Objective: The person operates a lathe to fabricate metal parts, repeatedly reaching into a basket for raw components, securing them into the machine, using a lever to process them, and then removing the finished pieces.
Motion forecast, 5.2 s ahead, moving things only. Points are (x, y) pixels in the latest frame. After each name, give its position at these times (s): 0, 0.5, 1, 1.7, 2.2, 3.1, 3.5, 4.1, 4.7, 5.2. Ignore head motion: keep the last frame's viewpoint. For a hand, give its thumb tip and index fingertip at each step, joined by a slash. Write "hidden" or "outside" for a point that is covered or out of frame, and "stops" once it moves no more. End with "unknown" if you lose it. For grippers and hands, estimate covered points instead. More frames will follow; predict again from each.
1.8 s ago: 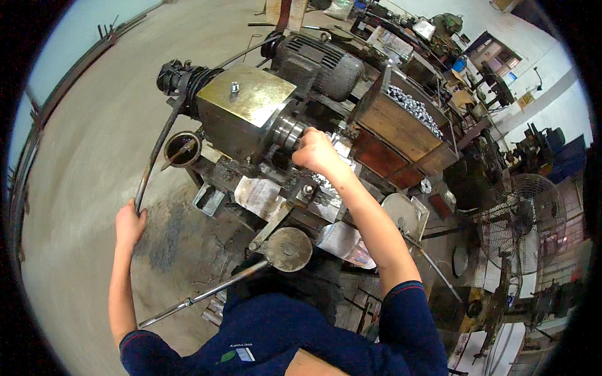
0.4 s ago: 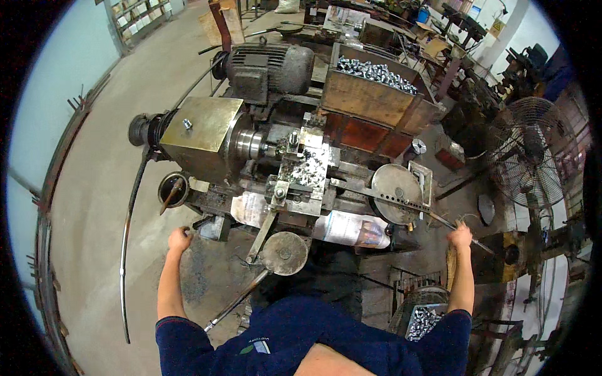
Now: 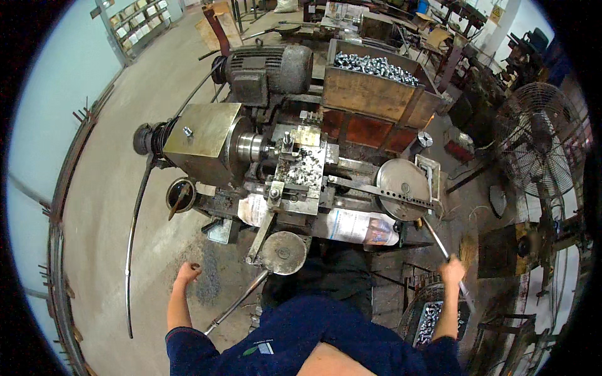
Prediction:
long curved clamping lever: (132, 230) (132, 230) (132, 230) (132, 230) (132, 230) (154, 227) (153, 227) (143, 217) (147, 205) (143, 206)
straight steel feed lever: (446, 257) (421, 271) (455, 245) (471, 231) stops
small silver metal fitting: (270, 151) (270, 151) (270, 151) (270, 151) (272, 148) (275, 141) (346, 34) hidden hidden hidden
left hand: (199, 270)/(198, 266) (209, 251)/(208, 245) (200, 234)/(196, 227) (219, 233)/(211, 232) (136, 221)/(134, 215) (163, 231)/(161, 233) (163, 230)/(162, 232) (150, 230)/(150, 231) (150, 224)/(151, 224) (148, 218)/(148, 220)
right hand: (442, 266)/(450, 260) (414, 290)/(423, 283) (458, 250)/(463, 248) (441, 214)/(445, 200) (276, 167)/(272, 154) (278, 166)/(279, 155) (350, 72)/(347, 43) (469, 260)/(473, 252) (437, 317)/(441, 316) (440, 317)/(441, 317)

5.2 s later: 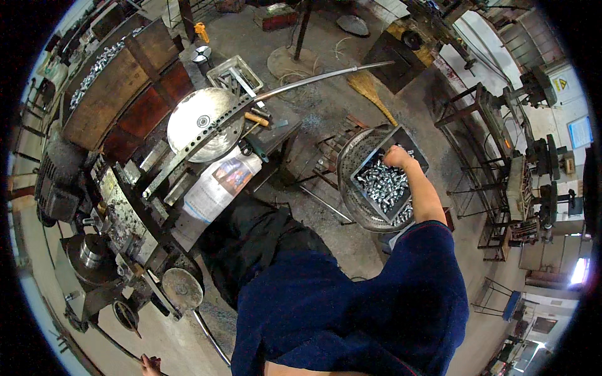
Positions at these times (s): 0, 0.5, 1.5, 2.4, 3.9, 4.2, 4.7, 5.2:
long curved clamping lever: (128, 352) (130, 353) (147, 375) stops
steel crank disc: (205, 124) (205, 124) (205, 124) (205, 124) (205, 124) (205, 124) (205, 124) (229, 108)
perforated steel link bar: (195, 145) (195, 145) (195, 145) (195, 145) (195, 145) (195, 145) (195, 145) (215, 131)
lathe carriage with tool post: (127, 216) (127, 216) (127, 216) (127, 216) (127, 216) (127, 216) (127, 216) (141, 200)
small silver metal fitting: hidden hidden (234, 164) (147, 251) hidden (99, 238) stops
left hand: (139, 353)/(141, 352) (140, 353)/(142, 353) (122, 289)/(122, 275) (142, 284)/(134, 272) outside (141, 359)/(138, 360) (165, 308)/(163, 306) (184, 322)/(179, 320)
right hand: (387, 162)/(388, 161) (383, 160)/(385, 157) (258, 196)/(233, 177) (153, 271)/(142, 269) (100, 244)/(100, 232) (99, 241)/(92, 234) (237, 113)/(230, 103) (331, 93)/(333, 88)

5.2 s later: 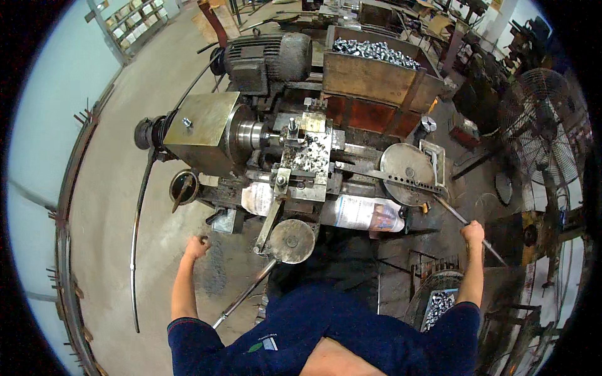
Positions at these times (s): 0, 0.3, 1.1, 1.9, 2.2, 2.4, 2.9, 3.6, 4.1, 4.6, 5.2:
long curved clamping lever: (135, 226) (135, 226) (135, 226) (135, 226) (135, 226) (135, 226) (153, 233) (154, 230) (150, 220) (157, 207) (157, 207)
straight steel feed lever: (470, 226) (437, 260) (450, 254) (474, 222) stops
small silver metal fitting: (273, 137) (273, 137) (273, 137) (273, 137) (273, 137) (273, 137) (300, 98) (349, 38) hidden hidden hidden
left hand: (210, 245)/(207, 238) (214, 261)/(212, 254) (209, 234)/(205, 229) (226, 224)/(216, 221) (221, 228)/(216, 222) (191, 221)/(189, 213) (166, 239)/(153, 244) (164, 235)/(163, 234) (156, 233)/(158, 234) (169, 224)/(170, 226) (164, 226)/(164, 229)
right hand: (467, 231)/(470, 229) (432, 274)/(439, 270) (450, 260)/(458, 260) (455, 219)/(461, 208) (399, 179)/(401, 161) (311, 162)/(307, 145) (272, 156)/(272, 148) (349, 73)/(347, 50) (478, 240)/(483, 233) (447, 307)/(449, 307) (447, 304)/(451, 303)

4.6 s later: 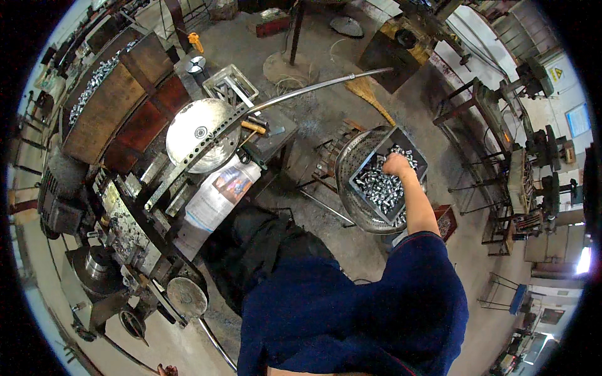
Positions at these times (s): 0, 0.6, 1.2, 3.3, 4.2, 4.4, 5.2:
long curved clamping lever: (134, 359) (134, 359) (134, 359) (166, 367) outside stops
straight steel feed lever: (325, 84) (325, 84) (325, 84) (325, 84) (325, 84) (325, 84) (328, 103)
steel crank disc: (202, 134) (202, 134) (202, 134) (202, 134) (202, 134) (202, 134) (226, 120)
perforated steel link bar: (193, 156) (193, 156) (193, 156) (193, 156) (193, 156) (193, 156) (216, 142)
lathe carriage with tool post: (129, 228) (129, 228) (129, 228) (129, 228) (129, 228) (129, 228) (150, 208)
small silver metal fitting: hidden hidden (382, 143) (105, 236) (101, 251) stops
left hand: (157, 355)/(160, 354) (157, 360)/(161, 360) (148, 364)/(141, 363) (175, 368)/(173, 372) (154, 372)/(146, 373) (180, 313)/(171, 313) (190, 333)/(184, 331)
right hand: (387, 166)/(390, 164) (383, 165)/(387, 159) (383, 154)/(379, 145) (119, 247)/(113, 238) (107, 249)/(99, 245) (141, 198)/(129, 193) (337, 115)/(337, 101)

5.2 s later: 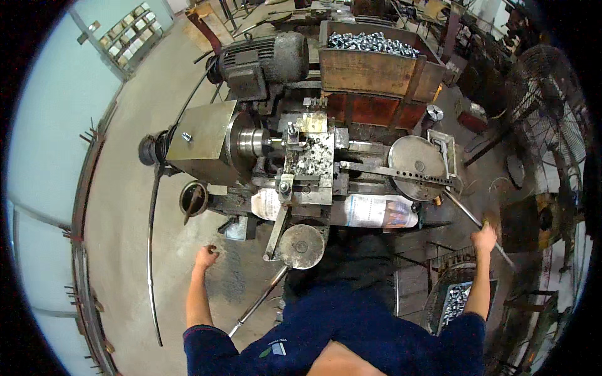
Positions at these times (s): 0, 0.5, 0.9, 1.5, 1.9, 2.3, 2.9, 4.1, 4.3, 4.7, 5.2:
long curved clamping lever: (150, 240) (150, 240) (150, 240) (150, 240) (150, 240) (150, 240) (171, 249) (158, 256) stops
straight steel feed lever: (481, 225) (444, 264) (454, 255) (485, 207) (490, 212) stops
small silver metal fitting: (275, 143) (275, 143) (275, 143) (275, 143) (275, 143) (273, 143) (271, 143) (308, 207) (310, 208) (313, 205) (323, 192)
left hand: (219, 253)/(216, 246) (224, 255)/(221, 249) (222, 245)/(220, 240) (239, 224)/(231, 230) (237, 232)/(230, 228) (142, 231)/(140, 227) (185, 257)/(177, 261) (302, 199)/(315, 189) (303, 198)/(317, 191) (308, 196)/(323, 191) (286, 198)/(298, 193)
right hand: (477, 238)/(485, 229) (438, 281)/(447, 275) (452, 267)/(458, 266) (478, 213)/(489, 200) (453, 182)/(457, 165) (281, 160)/(277, 150) (279, 154)/(277, 144) (327, 242)/(309, 220) (330, 241)/(312, 222) (326, 236)/(311, 221) (337, 227)/(322, 201)

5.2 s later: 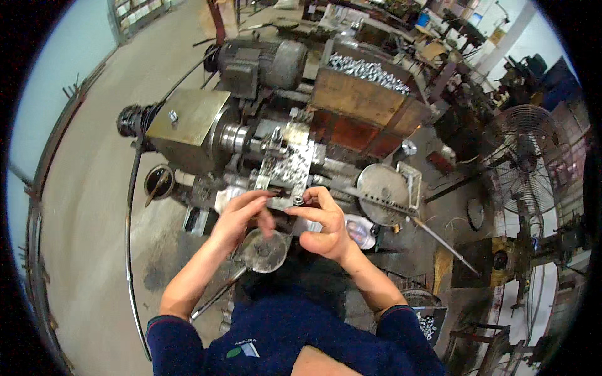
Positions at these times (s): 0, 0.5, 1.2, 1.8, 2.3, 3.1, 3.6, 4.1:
small silver metal fitting: hidden hidden hidden hidden hidden (427, 275) (311, 218) (276, 206)
left hand: (259, 199)/(270, 196) (151, 193)/(155, 186) (146, 200)/(139, 197) (151, 202)/(142, 197) (144, 207)/(135, 202) (163, 190)/(161, 178) (300, 207)/(316, 221) (274, 211)/(273, 203)
right hand: (305, 235)/(295, 208) (356, 84)/(357, 63) (440, 316)/(441, 315) (417, 324)/(423, 322) (422, 320)/(426, 319) (411, 291)/(422, 278) (321, 257)/(314, 227) (288, 238)/(275, 218)

